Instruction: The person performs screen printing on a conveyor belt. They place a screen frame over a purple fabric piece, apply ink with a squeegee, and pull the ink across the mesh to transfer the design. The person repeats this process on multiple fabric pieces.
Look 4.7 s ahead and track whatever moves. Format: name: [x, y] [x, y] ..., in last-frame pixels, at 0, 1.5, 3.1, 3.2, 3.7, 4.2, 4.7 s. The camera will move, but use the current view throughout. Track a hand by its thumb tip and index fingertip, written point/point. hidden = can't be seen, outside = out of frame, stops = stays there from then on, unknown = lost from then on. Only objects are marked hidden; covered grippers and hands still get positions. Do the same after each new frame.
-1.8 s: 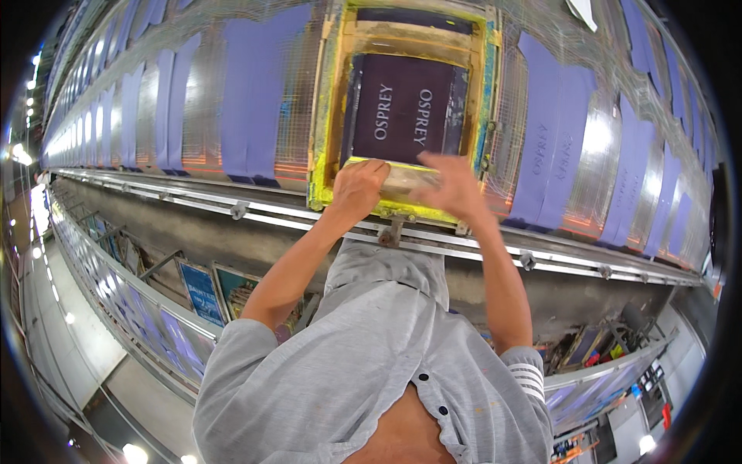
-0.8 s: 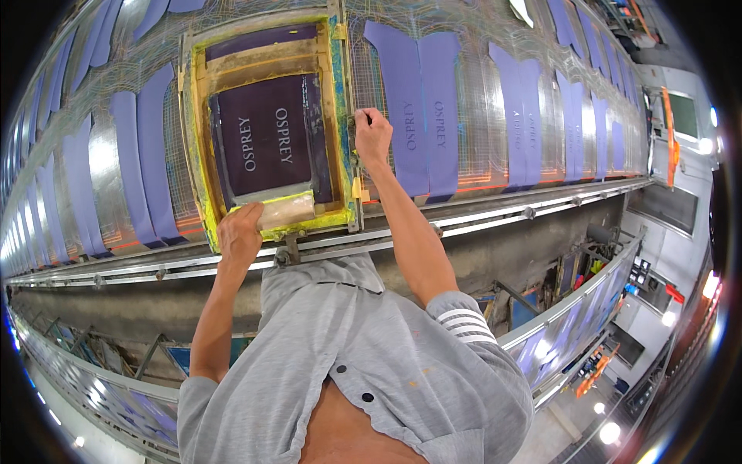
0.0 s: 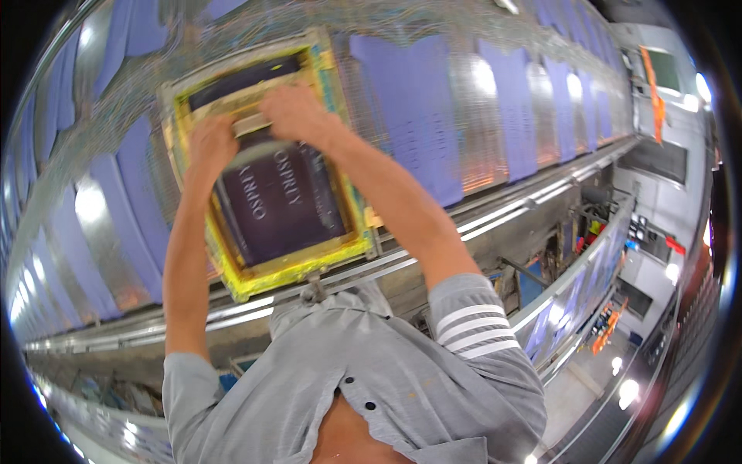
wooden-handled squeegee: [248, 123] [290, 240] [142, 201] [140, 184] [178, 280] [145, 199] [179, 280]
left hand: [226, 133]/[235, 121] [275, 252]/[277, 236] [134, 213]/[137, 205] [128, 197]/[133, 187] [166, 284]/[168, 271] [135, 211]/[140, 197] [170, 290]/[170, 278]
right hand: [277, 126]/[277, 116] [317, 198]/[325, 163] [149, 197]/[150, 182] [148, 188]/[148, 176] [191, 275]/[189, 272] [160, 194]/[159, 194] [186, 260]/[185, 236]

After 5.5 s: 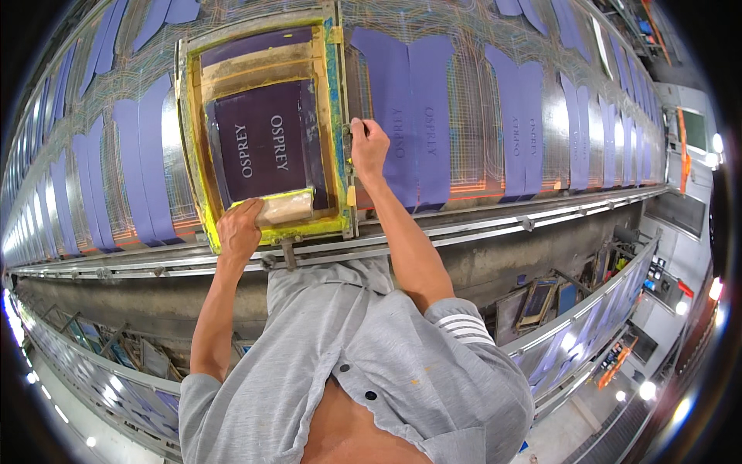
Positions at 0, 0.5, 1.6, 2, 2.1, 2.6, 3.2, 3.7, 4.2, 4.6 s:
yellow-edged screen printing frame: [264, 130] [258, 135] [256, 132] [256, 132] [256, 132] [260, 136] [153, 161] [154, 165] [148, 164] [148, 164]
wooden-handled squeegee: [274, 209] [259, 209] [262, 165] [260, 129] [260, 161] [269, 206] [162, 227] [157, 226] [149, 130] [157, 220]
left hand: [251, 219]/[262, 202] [244, 219]/[249, 204] [242, 172]/[253, 160] [242, 141]/[252, 126] [245, 172]/[253, 155] [253, 214]/[259, 199] [153, 234]/[157, 221] [148, 233]/[150, 220] [137, 138]/[144, 133] [146, 223]/[151, 212]
right hand: [358, 119]/[359, 126] [350, 116]/[354, 120] [281, 157]/[282, 159] [283, 127]/[280, 126] [284, 158]/[282, 156] [343, 124]/[356, 118] [222, 140]/[228, 146] [216, 138]/[224, 143] [161, 136]/[163, 132] [169, 218]/[168, 213]

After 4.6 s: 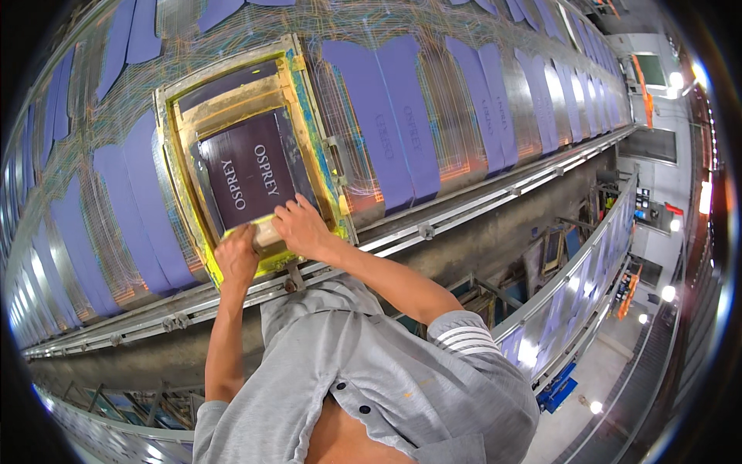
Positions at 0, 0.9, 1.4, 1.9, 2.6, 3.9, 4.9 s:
yellow-edged screen printing frame: [249, 162] [249, 162] [248, 167] [150, 212] [152, 213] [152, 213] [103, 238]
wooden-handled squeegee: [264, 232] [271, 231] [272, 237] [171, 280] [148, 205] [156, 235] [123, 294]
left hand: [246, 239]/[253, 224] [258, 241]/[259, 228] [259, 245]/[263, 231] [158, 290]/[160, 279] [136, 217]/[140, 211] [147, 245]/[151, 233] [119, 304]/[116, 292]
right hand: [285, 225]/[281, 220] [293, 225]/[288, 219] [340, 124]/[344, 130] [211, 181]/[218, 186] [154, 187]/[160, 171] [172, 231]/[166, 226] [142, 212]/[150, 211]

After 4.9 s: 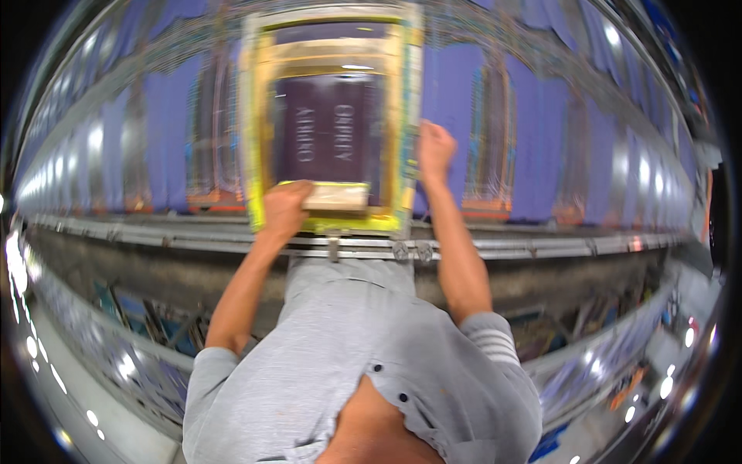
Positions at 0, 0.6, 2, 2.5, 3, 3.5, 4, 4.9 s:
yellow-edged screen printing frame: [332, 118] [289, 127] [285, 126] [285, 126] [281, 127] [178, 137] stops
wooden-handled squeegee: [325, 196] [272, 212] [289, 89] [279, 197] [276, 194] [174, 202] [174, 176] [169, 189]
left hand: [305, 204]/[315, 189] [255, 218]/[264, 202] [266, 99]/[280, 91] [265, 199]/[270, 190] [253, 201]/[263, 185] [162, 210]/[168, 195] [165, 186]/[167, 170] [161, 189]/[171, 180]
right hand: [428, 124]/[427, 129] [380, 119]/[382, 121] [315, 95]/[310, 92] [298, 209]/[298, 188] [372, 109]/[374, 114] [239, 128]/[246, 131] [223, 121]/[234, 118] [182, 191]/[184, 185]

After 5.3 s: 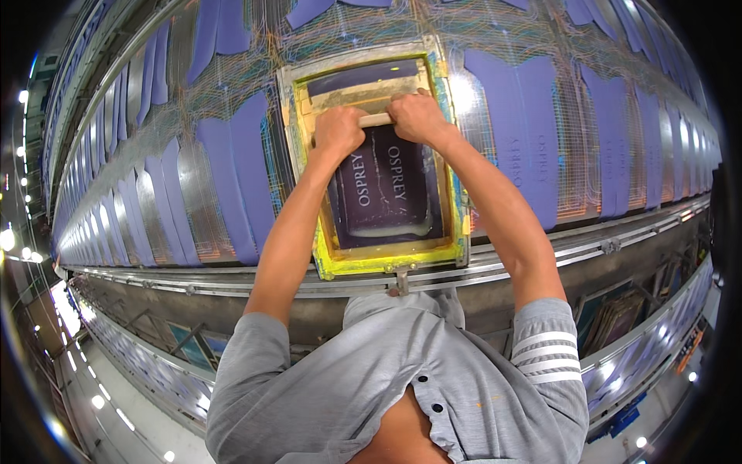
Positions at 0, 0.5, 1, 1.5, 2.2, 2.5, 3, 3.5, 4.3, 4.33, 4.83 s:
yellow-edged screen printing frame: [376, 157] [376, 157] [363, 160] [256, 182] [259, 184] [259, 184] [259, 184] [259, 184] [259, 184] [259, 184] [252, 183]
wooden-handled squeegee: [373, 119] [384, 234] [377, 231] [250, 203] [255, 225] [271, 263] [247, 155] [267, 248] [269, 245] [270, 246] [255, 243]
left hand: [352, 130]/[363, 122] [367, 240]/[375, 225] [358, 241]/[364, 223] [237, 212]/[244, 197] [248, 240]/[251, 232] [259, 266]/[264, 253] [240, 162]/[249, 154] [256, 248]/[261, 238] [260, 251]/[262, 238] [261, 254]/[263, 241] [241, 252]/[248, 239]
right hand: [401, 125]/[398, 122] [404, 235]/[404, 221] [463, 133]/[462, 140] [340, 164]/[340, 173] [338, 159]/[343, 158] [336, 159]/[341, 158] [258, 157]/[260, 145] [283, 244]/[280, 240] [284, 252]/[280, 239] [285, 257]/[282, 241] [308, 165]/[315, 163]

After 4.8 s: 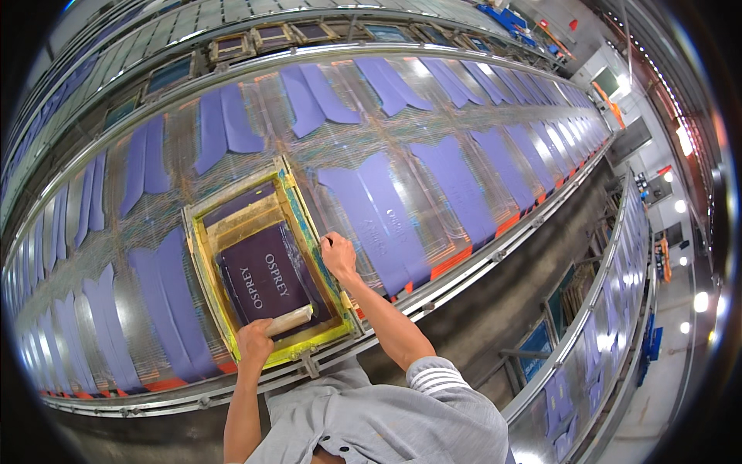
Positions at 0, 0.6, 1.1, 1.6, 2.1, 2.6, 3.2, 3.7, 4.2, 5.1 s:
yellow-edged screen printing frame: [267, 267] [191, 305] [185, 307] [185, 307] [185, 307] [185, 307] [183, 309] [120, 330] stops
wooden-handled squeegee: [278, 324] [205, 369] [188, 326] [184, 309] [185, 314] [195, 344] [201, 361] [135, 378] stops
left hand: [263, 337]/[269, 322] [196, 376]/[196, 365] [183, 338]/[182, 324] [176, 315]/[179, 308] [173, 321]/[180, 315] [189, 354]/[190, 341] [190, 367]/[193, 355] [127, 384]/[129, 374] [127, 381]/[127, 371] [129, 378]/[129, 371]
right hand: [323, 238]/[325, 240] [246, 283]/[247, 282] [218, 280]/[222, 273] [196, 305]/[192, 303] [198, 310]/[197, 309] [209, 343]/[205, 340] [237, 277]/[243, 278] [157, 316]/[162, 315] [159, 312]/[164, 312] [140, 377]/[142, 373]

